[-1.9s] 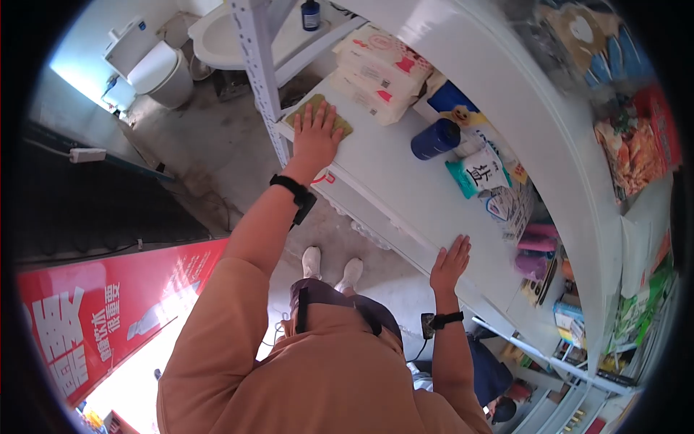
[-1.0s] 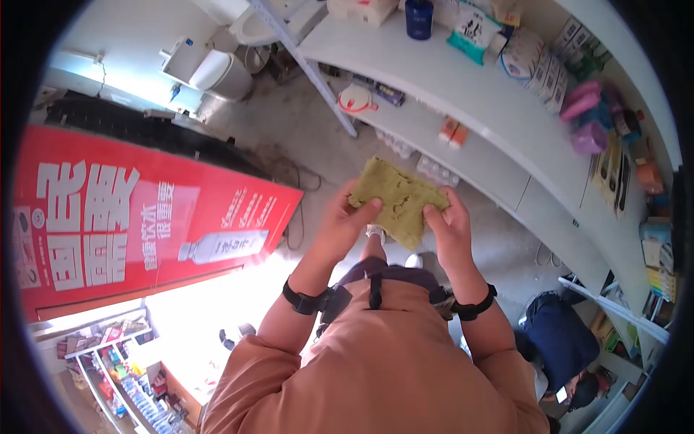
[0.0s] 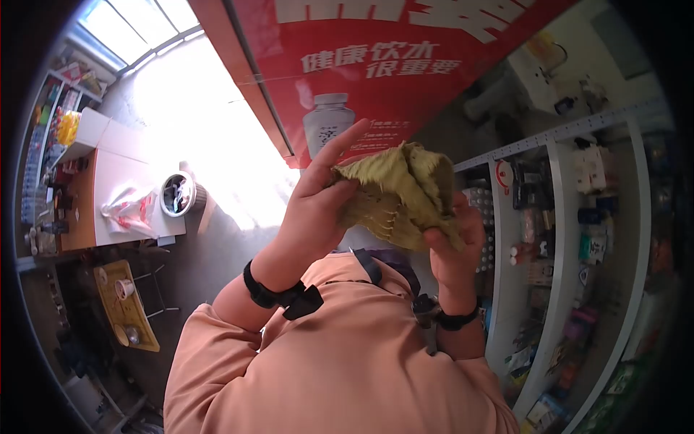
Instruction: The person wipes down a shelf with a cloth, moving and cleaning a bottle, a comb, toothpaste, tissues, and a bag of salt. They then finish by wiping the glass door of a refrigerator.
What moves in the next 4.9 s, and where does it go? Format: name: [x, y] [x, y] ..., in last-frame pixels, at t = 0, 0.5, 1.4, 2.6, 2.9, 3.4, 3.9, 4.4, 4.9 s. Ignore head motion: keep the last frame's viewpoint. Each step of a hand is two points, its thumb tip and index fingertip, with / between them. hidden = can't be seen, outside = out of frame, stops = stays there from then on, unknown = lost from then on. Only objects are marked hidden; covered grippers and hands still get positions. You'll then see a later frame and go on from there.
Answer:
green cleaning cloth: [399, 193] [285, 172] [152, 134] outside outside outside [235, 7] outside outside
left hand: [361, 184]/[366, 126] [222, 190]/[228, 150] [134, 159]/[147, 159] outside outside outside outside outside outside
right hand: [421, 242]/[446, 228] [351, 164]/[341, 154] [172, 87]/[171, 92] outside outside outside [236, 0]/outside outside outside

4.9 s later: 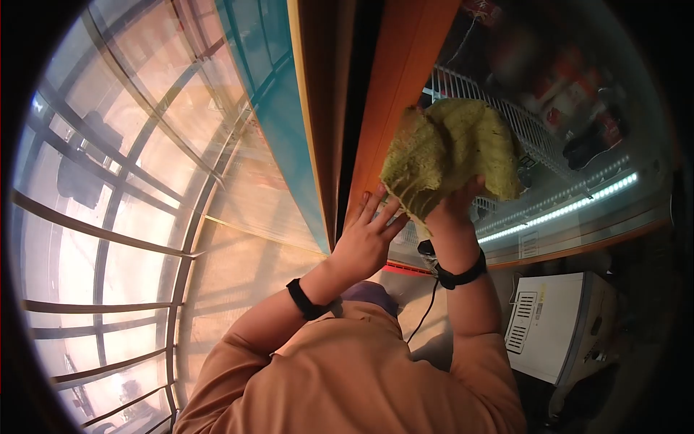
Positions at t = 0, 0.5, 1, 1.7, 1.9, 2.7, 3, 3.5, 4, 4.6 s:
green cleaning cloth: [450, 154] [559, 225] [555, 257] [436, 227] [472, 235] [588, 245] [633, 227] [465, 103] [613, 236] [596, 223]
left hand: [380, 237]/[407, 213] [406, 228]/[422, 186] [417, 230]/[428, 192] [408, 210]/[424, 177] [428, 203]/[425, 174] [415, 218]/[421, 180] [415, 212]/[422, 170] [403, 218]/[414, 180] [425, 204]/[431, 171] [418, 207]/[423, 172]
right hand: [403, 168]/[418, 130] [523, 215]/[542, 205] [531, 246]/[545, 239] [424, 222]/[438, 204] [471, 232]/[481, 218] [571, 225]/[567, 223] [625, 198]/[629, 194] [427, 116]/[459, 72] [592, 216]/[596, 206] [573, 210]/[583, 191]

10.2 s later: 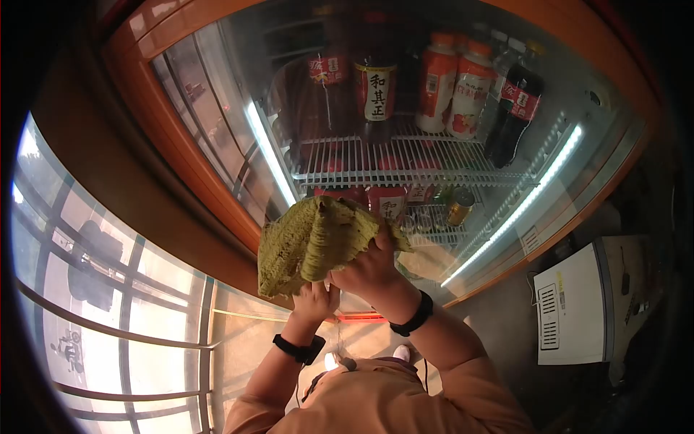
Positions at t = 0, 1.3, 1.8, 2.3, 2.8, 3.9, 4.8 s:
green cleaning cloth: [323, 241] [489, 259] [436, 276] [444, 290] [222, 404] [164, 272] [107, 245]
left hand: [335, 281]/[328, 258] [335, 270]/[314, 252] [345, 290]/[330, 265] [311, 352]/[291, 330] [219, 412]/[217, 385] [99, 256]/[87, 245] [110, 267]/[96, 256]
right hand: [323, 255]/[323, 225] [462, 258]/[478, 238] [413, 287]/[411, 277] [429, 294]/[432, 281] [222, 407]/[218, 388] [156, 276]/[176, 266] [108, 261]/[105, 252]

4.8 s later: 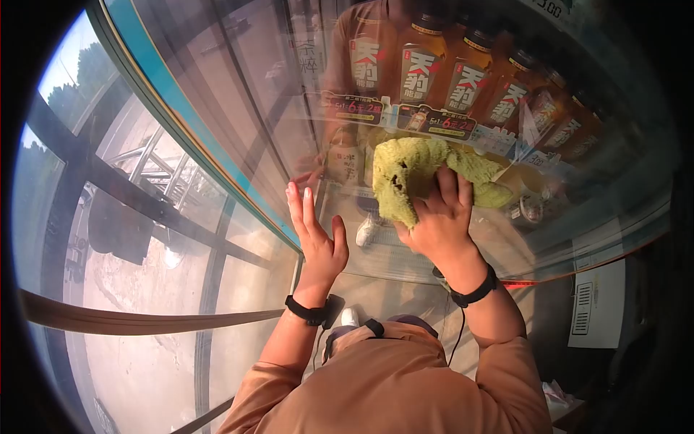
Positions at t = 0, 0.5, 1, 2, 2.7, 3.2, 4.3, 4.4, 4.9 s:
green cleaning cloth: [428, 174] [604, 246] [591, 224] [551, 243] [413, 232] [608, 243] [497, 249] [537, 254] [487, 265]
left hand: [333, 218]/[308, 189] [380, 207]/[332, 195] [354, 252]/[350, 216] [305, 212]/[300, 183] [345, 213]/[337, 182] [376, 209]/[370, 181] [330, 208]/[321, 186] unknown
right hand: [393, 207]/[398, 187] [585, 242]/[596, 226] [565, 217]/[586, 199] [516, 236]/[535, 224] [418, 237]/[407, 225] [591, 234]/[601, 224] [471, 244]/[478, 234] [507, 244]/[516, 237] [500, 257]/[489, 257]

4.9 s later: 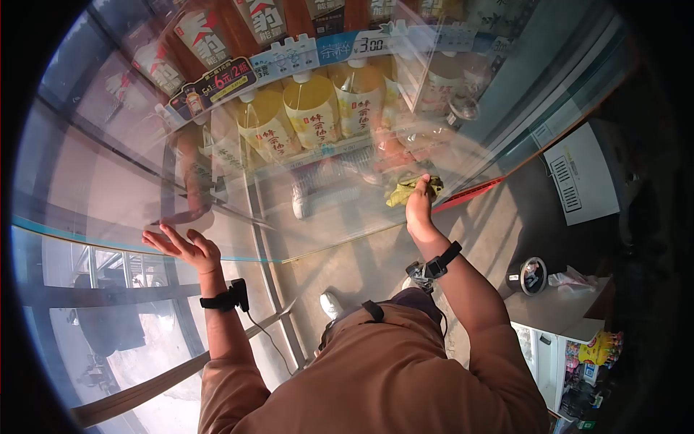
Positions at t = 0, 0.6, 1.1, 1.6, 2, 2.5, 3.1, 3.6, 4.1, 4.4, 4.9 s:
green cleaning cloth: [414, 190] [554, 201] [595, 165] [608, 151] [605, 126] [583, 86] [548, 36] [519, 16] [477, 6] [474, 3] [519, 22]
left hand: [188, 233]/[161, 221] [549, 202]/[545, 190] [594, 161]/[592, 142] [604, 140]/[599, 132] [605, 125]/[603, 119] [579, 83]/[577, 81] [551, 38]/[546, 36] [516, 17]/[513, 15] [475, 4]/outside [475, 5]/outside [474, 10]/[467, 4]
right hand: [423, 175]/[415, 179] [569, 201]/[553, 190] [603, 179]/[594, 169] [614, 159]/[615, 158] [609, 132]/[608, 128] [586, 85]/[586, 87] [556, 42]/[551, 37] [520, 14]/[517, 14] [479, 12]/[473, 5] [476, 8]/[471, 3] [511, 20]/[514, 20]

